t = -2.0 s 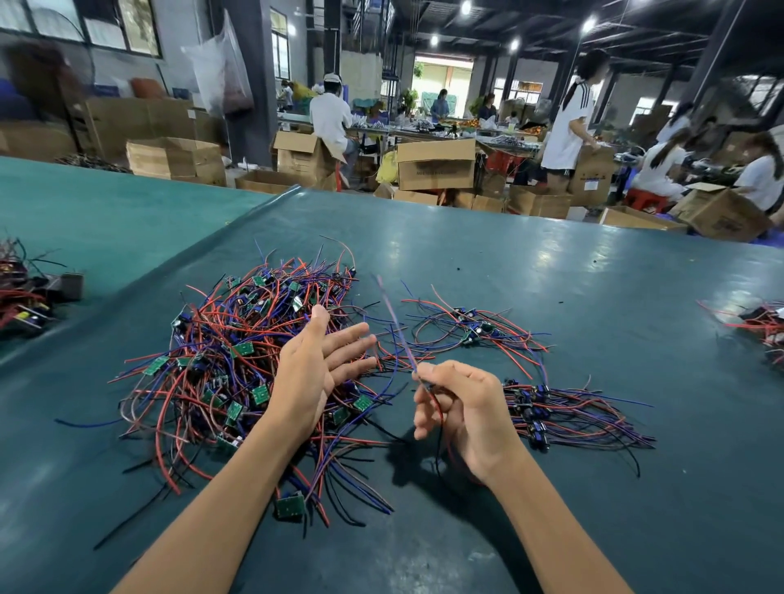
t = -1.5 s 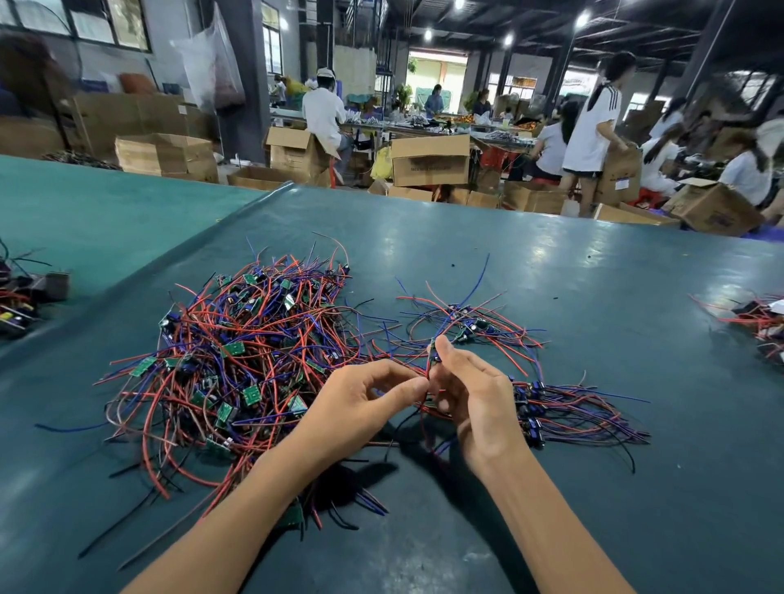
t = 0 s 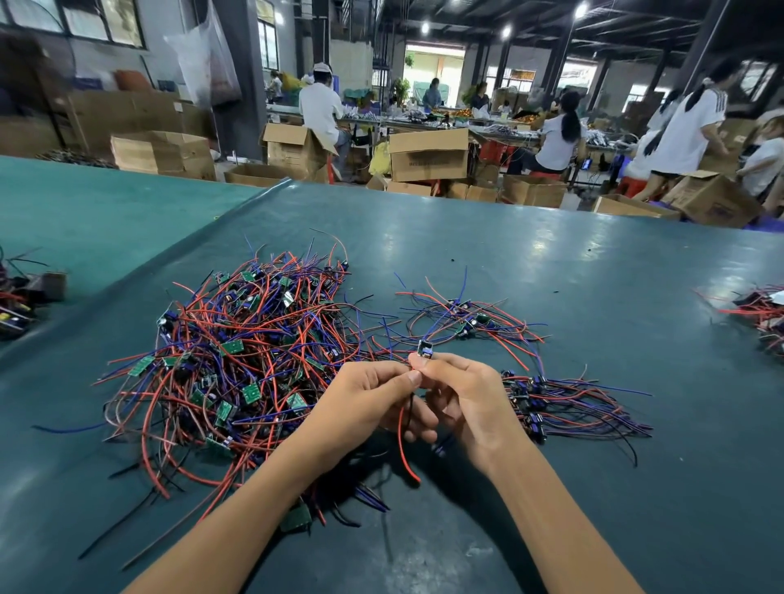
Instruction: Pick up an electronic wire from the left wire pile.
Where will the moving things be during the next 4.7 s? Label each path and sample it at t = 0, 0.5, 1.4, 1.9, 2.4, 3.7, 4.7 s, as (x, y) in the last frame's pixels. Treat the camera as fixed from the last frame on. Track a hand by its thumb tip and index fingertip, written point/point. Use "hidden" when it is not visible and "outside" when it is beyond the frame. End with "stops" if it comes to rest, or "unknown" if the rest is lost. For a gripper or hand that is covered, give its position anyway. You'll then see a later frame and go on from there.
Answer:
small circuit board with colored wires: (425, 350) (425, 349) (422, 352) (421, 358) (461, 339) (502, 319) (405, 359)
left hand: (421, 373)/(430, 392) (418, 377)/(425, 398) (422, 381)/(431, 401) (422, 385)/(430, 409) (450, 418)/(453, 438) (417, 348)/(452, 431) (400, 348)/(413, 340)
right hand: (410, 361)/(410, 366) (409, 363)/(408, 368) (413, 365)/(406, 375) (413, 366)/(411, 388) (451, 350)/(444, 366) (496, 322)/(482, 333) (408, 375)/(395, 390)

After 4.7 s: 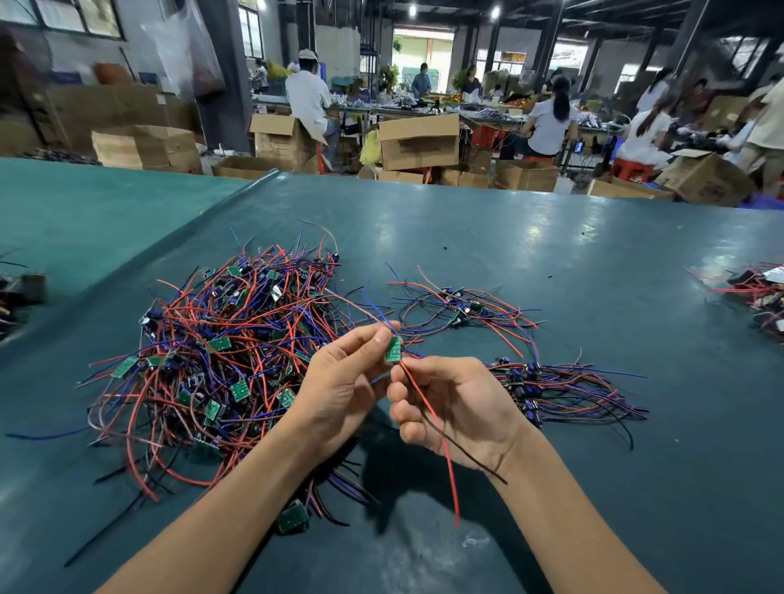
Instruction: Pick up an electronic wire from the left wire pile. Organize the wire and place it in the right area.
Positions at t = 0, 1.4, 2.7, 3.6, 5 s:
small circuit board with colored wires: (393, 349) (536, 370) hidden hidden hidden
small circuit board with colored wires: (292, 517) (292, 517) (340, 449) (448, 319) (387, 374)
left hand: (388, 338)/(401, 330) (360, 316)/(381, 321) (334, 299)/(367, 311) (365, 345)/(381, 309) (393, 337)/(404, 348)
right hand: (396, 365)/(383, 381) (540, 380)/(534, 368) (350, 436)/(353, 437) (448, 321)/(437, 318) (376, 370)/(389, 392)

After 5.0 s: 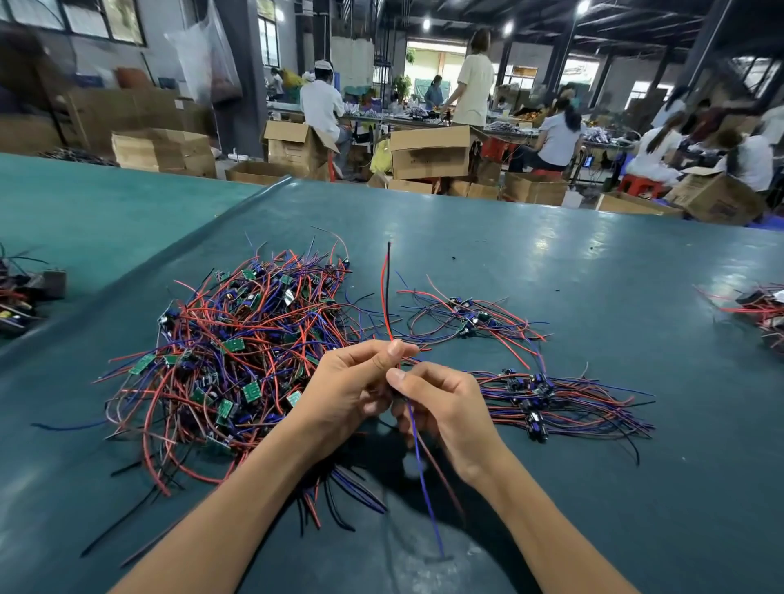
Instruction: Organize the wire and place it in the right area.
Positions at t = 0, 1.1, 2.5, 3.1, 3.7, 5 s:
small circuit board with colored wires: (399, 382) (399, 436) (435, 378) (417, 359) (406, 365) (363, 335)
left hand: (406, 346)/(416, 357) (389, 338)/(396, 355) (432, 361)/(430, 410) (416, 348)/(405, 382) (404, 341)/(395, 375) (360, 316)/(364, 339)
right hand: (389, 377)/(400, 400) (395, 400)/(383, 424) (434, 352)/(423, 369) (420, 343)/(411, 370) (397, 372)/(379, 388) (383, 404)/(377, 428)

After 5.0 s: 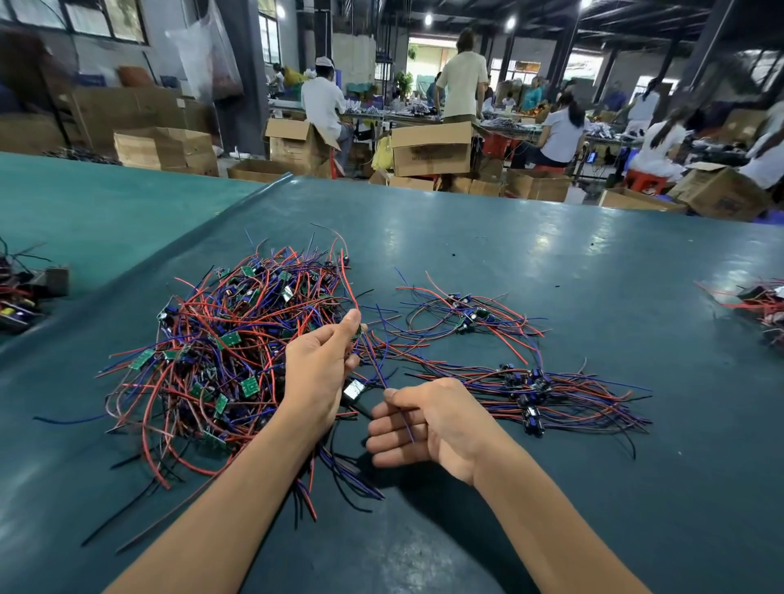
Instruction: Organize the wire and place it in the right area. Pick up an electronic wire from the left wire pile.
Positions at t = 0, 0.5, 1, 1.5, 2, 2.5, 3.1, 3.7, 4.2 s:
small circuit board with colored wires: (360, 329) (359, 329) (357, 324) (342, 320) (369, 333) (389, 350) (398, 344) (444, 329) (543, 375)
left hand: (358, 311)/(362, 333) (357, 309)/(365, 331) (353, 310)/(361, 328) (339, 316)/(370, 323) (367, 321)/(397, 336) (389, 342)/(397, 361) (392, 336)/(389, 352) (401, 350)/(415, 346) (394, 333)/(414, 342)
right hand: (380, 397)/(374, 421) (389, 423)/(384, 452) (371, 406)/(390, 454) (421, 340)/(408, 376) (414, 347)/(398, 369) (399, 364)/(393, 372) (396, 357)/(405, 354) (450, 337)/(441, 322) (549, 384)/(538, 371)

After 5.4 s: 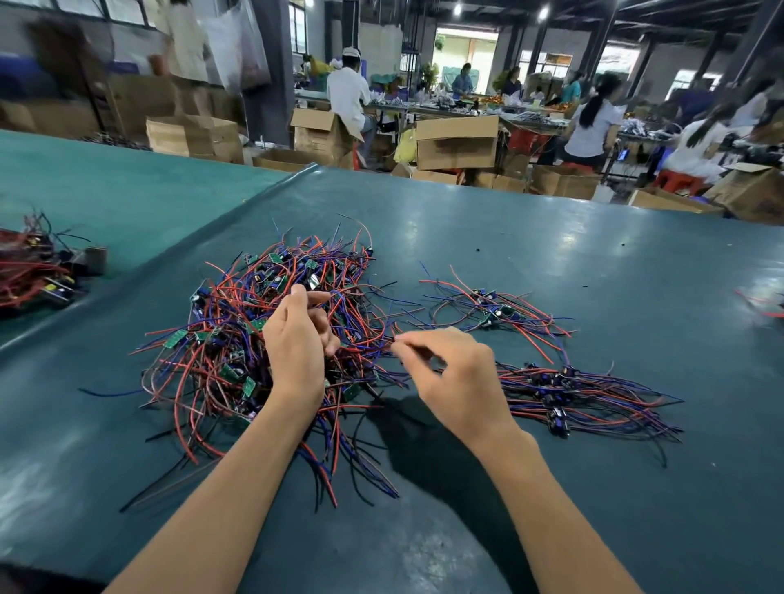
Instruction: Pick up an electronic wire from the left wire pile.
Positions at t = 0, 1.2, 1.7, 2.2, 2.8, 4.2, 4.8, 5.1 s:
small circuit board with colored wires: (386, 347) (426, 324) (500, 306) (498, 313) hidden hidden hidden hidden
small circuit board with colored wires: hidden hidden hidden hidden (350, 336) (350, 358) (346, 353) (362, 359)
left hand: (299, 289)/(329, 300) (369, 292)/(396, 314) (376, 299)/(405, 321) (377, 300)/(404, 325) (287, 292)/(321, 299) (274, 297)/(308, 306) stops
right hand: (401, 347)/(400, 340) (422, 307)/(416, 315) (502, 297)/(509, 294) (518, 314)/(524, 309) (350, 346)/(344, 326) (342, 364)/(350, 353) (338, 367)/(347, 349) (354, 366)/(365, 354)

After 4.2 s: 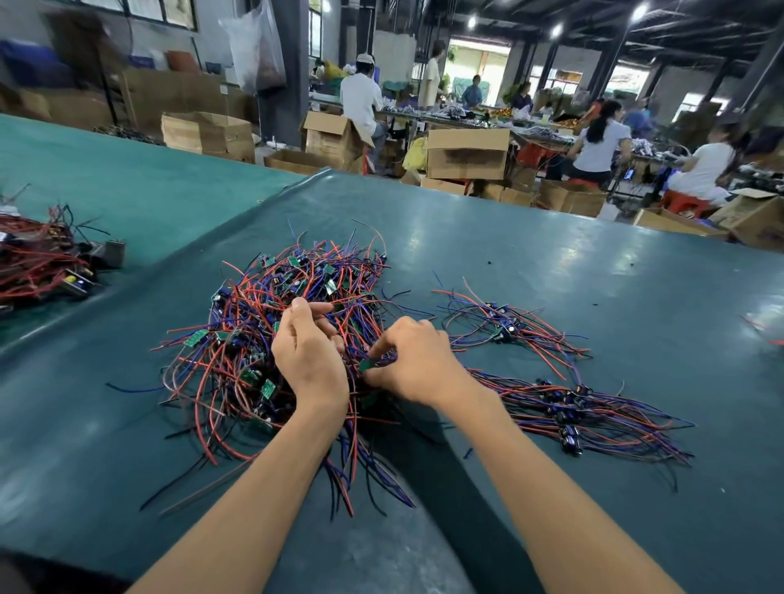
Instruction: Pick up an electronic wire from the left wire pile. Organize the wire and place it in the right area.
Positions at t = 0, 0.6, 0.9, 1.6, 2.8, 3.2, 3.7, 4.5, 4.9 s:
small circuit board with colored wires: (366, 365) (362, 361) (379, 367) (447, 286) (495, 312) hidden hidden hidden hidden
small circuit board with colored wires: hidden hidden hidden hidden hidden hidden (364, 348) (407, 335) (423, 300)
left hand: (298, 302)/(331, 312) (301, 303)/(334, 312) (297, 299)/(332, 309) (357, 298)/(383, 320) (378, 308)/(392, 326) (367, 304)/(386, 320) (286, 305)/(301, 301) (319, 299)/(340, 300) (321, 300)/(343, 299)
right hand: (360, 372)/(367, 361) (356, 374)/(364, 356) (372, 374)/(382, 362) (452, 285)/(431, 300) (533, 316)/(519, 309) (523, 319)/(518, 315) (356, 357)/(356, 337) (402, 325)/(394, 314) (434, 304)/(411, 283)

